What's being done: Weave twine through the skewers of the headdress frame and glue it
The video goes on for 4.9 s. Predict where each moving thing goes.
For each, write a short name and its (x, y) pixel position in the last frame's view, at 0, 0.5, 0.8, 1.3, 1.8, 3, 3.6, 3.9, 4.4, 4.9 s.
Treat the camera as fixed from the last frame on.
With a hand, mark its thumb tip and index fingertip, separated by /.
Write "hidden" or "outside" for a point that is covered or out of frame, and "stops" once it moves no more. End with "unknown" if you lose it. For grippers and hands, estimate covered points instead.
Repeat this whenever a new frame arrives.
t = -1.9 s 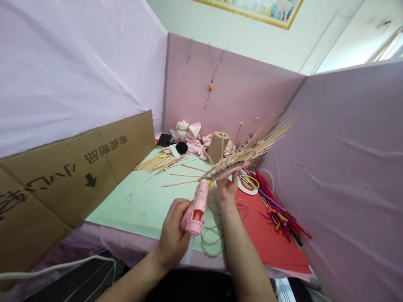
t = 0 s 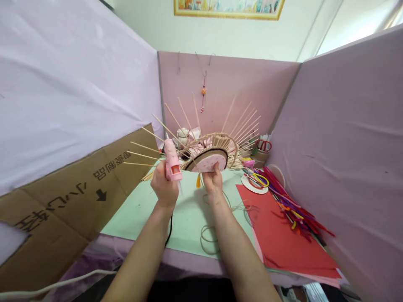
pink hot glue gun: (172, 161) (162, 163) (172, 170) (157, 181) (163, 202) (170, 193) (169, 193) (169, 193) (169, 193) (174, 207)
left hand: (174, 168)/(167, 162) (168, 167)/(158, 164) (171, 174)/(167, 167) (171, 182)/(168, 180) (172, 207)/(169, 205) (176, 201)/(171, 200) (176, 201)/(171, 202) (176, 200)/(171, 203) (175, 201)/(171, 203) (179, 211)/(172, 206)

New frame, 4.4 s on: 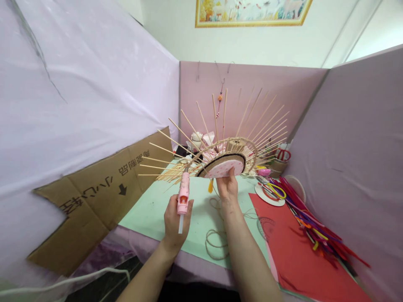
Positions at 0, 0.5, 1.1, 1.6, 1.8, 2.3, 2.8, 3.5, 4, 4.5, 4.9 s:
pink hot glue gun: (184, 193) (188, 207) (156, 202) stops
fan-shaped skewer headdress frame: (224, 154) (223, 154) (224, 155) (224, 156) (226, 157) (218, 161) (218, 163) (219, 166) (221, 167) (222, 169) (224, 170)
length of jute twine: (217, 239) (217, 239) (217, 239) (217, 239) (217, 239) (215, 228) (214, 226) (216, 226) (216, 226) (217, 226) (221, 228)
left hand: (189, 201)/(185, 204) (191, 212)/(185, 206) (156, 210)/(151, 208) (197, 170)/(193, 162) (197, 166)/(197, 161) (193, 167)/(196, 165) (199, 169)/(197, 168) (201, 172)/(197, 168) (205, 175)/(198, 167) (208, 177)/(199, 164) (207, 168)/(203, 167)
right hand: (231, 165)/(230, 163) (232, 166)/(230, 163) (233, 166)/(232, 164) (234, 166)/(229, 165) (235, 167)/(229, 168) (227, 170)/(228, 169) (216, 163)/(218, 168) (217, 167)/(219, 172) (219, 169)/(221, 174) (220, 171)/(222, 176) (225, 178)/(224, 181)

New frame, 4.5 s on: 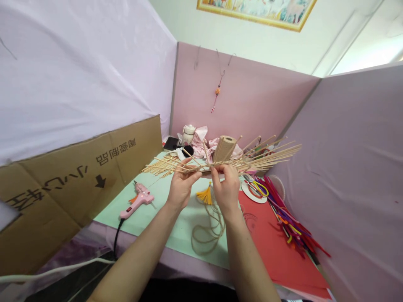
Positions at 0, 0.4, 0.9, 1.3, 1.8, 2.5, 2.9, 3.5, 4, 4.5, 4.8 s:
fan-shaped skewer headdress frame: (215, 166) (217, 167) (216, 154) (224, 153) (229, 153) (232, 154) stops
left hand: (201, 173)/(191, 159) (201, 164)/(196, 162) (191, 146)/(186, 145) (191, 152)/(188, 149) (206, 174)/(196, 160) (215, 174)/(214, 160) (219, 172)/(215, 156) (217, 165)/(216, 155) (208, 188)/(210, 181) (200, 157)/(189, 139) (199, 154)/(189, 137)
right hand: (214, 168)/(215, 173) (218, 175)/(216, 178) (214, 179)/(211, 181) (233, 169)/(230, 167) (237, 173)/(234, 168) (238, 173)/(234, 169) (238, 173)/(233, 169) (240, 174)/(235, 169) stops

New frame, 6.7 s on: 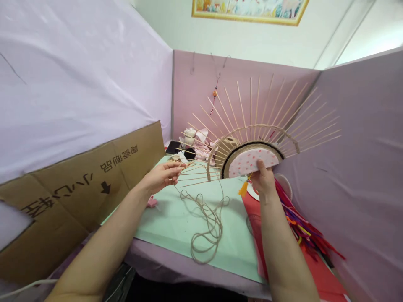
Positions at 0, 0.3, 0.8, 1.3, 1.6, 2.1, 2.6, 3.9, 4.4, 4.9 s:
fan-shaped skewer headdress frame: (249, 143) (247, 144) (246, 146) (246, 147) (247, 145) (257, 140) (333, 89) (260, 147) (248, 152) (236, 157)
length of jute twine: (205, 223) (206, 223) (204, 224) (197, 221) (196, 225) (197, 225) hidden (179, 183) (188, 188) (196, 194)
left hand: (183, 169)/(185, 166) (179, 171)/(178, 168) (203, 169)/(206, 158) (186, 166)/(180, 162) (182, 169)/(176, 160) (182, 178)/(179, 168) unknown
right hand: (259, 160)/(262, 155) (258, 160)/(259, 156) (255, 163)/(256, 159) (258, 163)/(258, 158) (261, 159)/(260, 157) (269, 153)/(269, 151) (338, 114)/(352, 108) (275, 161)/(273, 159) (263, 166)/(260, 163) (249, 171)/(248, 169)

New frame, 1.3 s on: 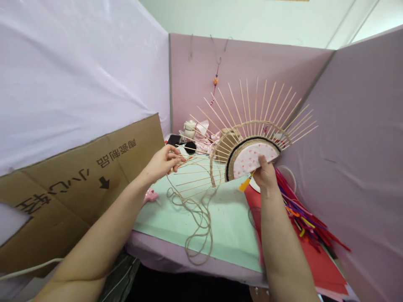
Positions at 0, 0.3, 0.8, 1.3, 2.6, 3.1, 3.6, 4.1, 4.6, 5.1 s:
fan-shaped skewer headdress frame: (248, 138) (250, 137) (260, 131) (352, 67) (263, 139) (251, 143) (237, 149) (242, 149) (245, 152) (248, 153)
length of jute twine: (197, 215) (196, 218) (197, 219) hidden (178, 177) (188, 182) (197, 188) (192, 190) (182, 189) (182, 186)
left hand: (184, 160)/(178, 155) (181, 163)/(174, 154) (181, 172)/(179, 162) unknown
right hand: (260, 155)/(260, 150) (264, 151)/(263, 148) (273, 144)/(272, 142) (355, 97)/(372, 90) (279, 152)/(277, 151) (266, 158)/(263, 155) (251, 164)/(250, 161) (256, 163)/(253, 161) (258, 166)/(258, 163) (258, 167)/(260, 164)

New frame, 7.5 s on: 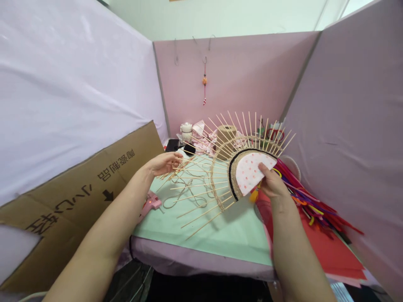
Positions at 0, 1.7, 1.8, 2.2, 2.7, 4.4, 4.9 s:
fan-shaped skewer headdress frame: (241, 152) (234, 154) (234, 154) (238, 153) (235, 156) (232, 159) (229, 159)
length of jute twine: (188, 186) (211, 198) (209, 196) (192, 190) (180, 178) (181, 177) hidden
left hand: (181, 160)/(183, 157) (213, 170)/(214, 167) (206, 166)/(209, 168) (183, 169)/(186, 162) (179, 151)/(180, 148) (180, 151)/(179, 147) unknown
right hand: (256, 163)/(257, 161) (251, 166)/(249, 163) (253, 166)/(251, 162) (255, 165)/(254, 162) (254, 167)/(252, 164) (250, 170)/(250, 167) (250, 169)/(248, 166)

